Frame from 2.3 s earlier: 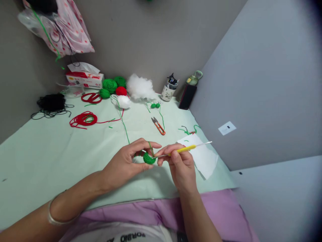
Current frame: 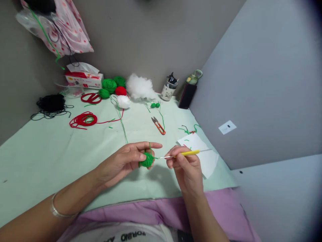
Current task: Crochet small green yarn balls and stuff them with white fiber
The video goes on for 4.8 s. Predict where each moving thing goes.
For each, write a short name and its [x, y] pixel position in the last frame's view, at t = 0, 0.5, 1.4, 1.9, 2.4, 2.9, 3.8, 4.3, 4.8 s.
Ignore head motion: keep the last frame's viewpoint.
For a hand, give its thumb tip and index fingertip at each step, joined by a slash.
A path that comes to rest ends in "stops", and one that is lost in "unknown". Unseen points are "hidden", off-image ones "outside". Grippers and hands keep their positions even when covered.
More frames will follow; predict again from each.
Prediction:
small green crocheted ball: [147, 160] [151, 161] [150, 156] [152, 158] [151, 160] [156, 154] [151, 160] stops
yellow-handled crochet hook: [187, 153] [184, 160] [179, 146] [184, 151] [191, 154] [165, 192] [186, 152] [186, 166] [182, 153]
left hand: [149, 157]/[161, 146] [158, 170]/[161, 144] [155, 162]/[157, 137] [157, 164]/[158, 133] [154, 167]/[159, 138] [156, 155]/[156, 137] [151, 159]/[163, 146] [157, 169]/[160, 139] [157, 170]/[162, 141]
right hand: [178, 153]/[172, 156] [165, 157]/[159, 158] [167, 145]/[161, 149] [171, 152]/[165, 153] [173, 156]/[165, 159] [159, 162]/[150, 161] [176, 152]/[170, 155] [166, 159]/[158, 158] [166, 153]/[161, 154]

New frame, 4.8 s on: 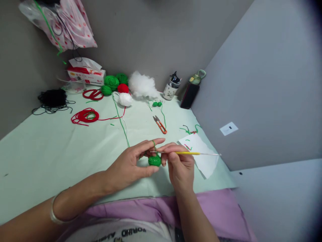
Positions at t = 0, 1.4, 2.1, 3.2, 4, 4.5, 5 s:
yellow-handled crochet hook: [186, 153] [171, 193] [193, 155] [186, 153] [183, 166] [186, 151] [190, 151]
left hand: [160, 169]/[165, 140] [157, 151]/[165, 143] [153, 161]/[164, 146] [160, 163]/[160, 134] [162, 171]/[163, 137] [158, 163]/[164, 137] [157, 165]/[164, 142]
right hand: [171, 153]/[165, 153] [160, 165]/[152, 162] [181, 154]/[175, 155] [171, 150]/[165, 150] [163, 160]/[160, 158] [175, 149]/[166, 154] [176, 153]/[168, 159]

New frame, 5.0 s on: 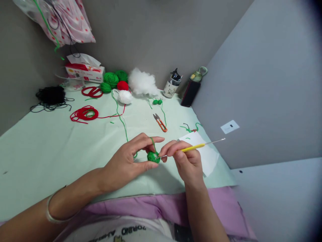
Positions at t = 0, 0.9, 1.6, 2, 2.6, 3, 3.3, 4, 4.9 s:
yellow-handled crochet hook: [191, 149] [169, 197] [194, 155] [190, 153] [193, 162] [182, 160] [187, 158] [189, 152] [186, 166]
left hand: [158, 163]/[165, 139] [158, 155]/[164, 139] [155, 156]/[164, 140] [152, 151]/[166, 146] [163, 168]/[165, 142] [162, 169]/[160, 130] [162, 164]/[160, 132] [160, 166]/[163, 140] [155, 162]/[160, 140]
right hand: [177, 151]/[169, 157] [157, 163]/[149, 165] [181, 153]/[174, 155] [180, 152]/[173, 156] [171, 153]/[166, 152] [163, 159]/[157, 156] [170, 155]/[164, 155] [175, 155]/[168, 158] [164, 163]/[156, 165]

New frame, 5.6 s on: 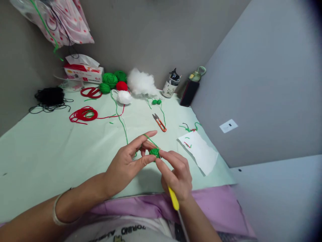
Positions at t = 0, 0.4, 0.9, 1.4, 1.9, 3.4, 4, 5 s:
small green crocheted ball: [155, 153] [157, 156] [152, 156] [148, 162] [153, 157] [154, 155] [155, 156] [150, 159]
yellow-handled crochet hook: [173, 196] [167, 195] [193, 175] [193, 165] [181, 152] [184, 152] stops
left hand: [156, 155]/[157, 134] [157, 154]/[157, 134] [158, 161]/[162, 134] [152, 156]/[164, 144] [154, 159]/[161, 140] [155, 158]/[161, 148] [157, 158]/[161, 153] [154, 151]/[164, 143]
right hand: [162, 164]/[155, 162] [159, 163]/[151, 163] [173, 162]/[167, 161] [176, 163]/[170, 162] [172, 150]/[168, 153] [174, 149]/[169, 151] [175, 150]/[170, 152] [177, 150]/[171, 154]

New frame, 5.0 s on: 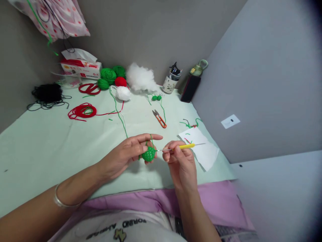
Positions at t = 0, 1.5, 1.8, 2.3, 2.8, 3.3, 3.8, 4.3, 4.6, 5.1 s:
small green crocheted ball: [148, 154] [155, 152] [153, 153] [152, 155] [151, 153] [151, 151] [153, 151] [152, 149] [155, 150] [157, 155]
yellow-handled crochet hook: [185, 147] [185, 150] [186, 148] [188, 147] [187, 153] [188, 170] [168, 195] [167, 193] [178, 188] [182, 191]
left hand: [152, 146]/[162, 139] [158, 158]/[162, 133] [156, 160]/[160, 137] [156, 163]/[161, 142] [154, 158]/[159, 141] [153, 153]/[159, 134] [155, 149]/[158, 137] [155, 151]/[156, 133] [156, 153]/[155, 134] [159, 154]/[164, 138]
right hand: [176, 145]/[170, 149] [169, 148]/[166, 146] [173, 146]/[167, 147] [175, 149]/[169, 152] [169, 152]/[162, 155] [166, 158]/[161, 156] [161, 164]/[151, 164] [158, 164]/[150, 160] [162, 163]/[156, 159] [165, 165]/[159, 162]

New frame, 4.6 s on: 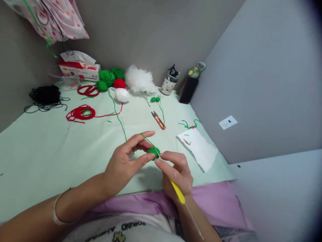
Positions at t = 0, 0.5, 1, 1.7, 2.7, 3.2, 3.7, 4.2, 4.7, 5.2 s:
small green crocheted ball: [154, 153] [156, 157] [150, 153] [153, 157] [155, 160] [151, 156] [153, 157] [154, 158] [154, 152] [147, 151]
yellow-handled crochet hook: [177, 190] [181, 193] [191, 174] [187, 154] [187, 153] [181, 172] [185, 159] [183, 162] [182, 149] [191, 153]
left hand: [155, 155]/[154, 136] [158, 156]/[163, 140] [155, 157]/[159, 136] [154, 153]/[163, 143] [156, 157]/[164, 144] [160, 163]/[162, 137] [160, 163]/[157, 131] [159, 161]/[157, 131] [155, 145]/[157, 133] [151, 140]/[159, 137]
right hand: [161, 165]/[155, 161] [164, 167]/[157, 165] [171, 160]/[166, 160] [176, 153]/[171, 155] [177, 152]/[173, 154] [161, 164]/[156, 160] [168, 156]/[164, 155] [164, 155]/[159, 154] [167, 145]/[162, 144] [173, 148]/[169, 146]

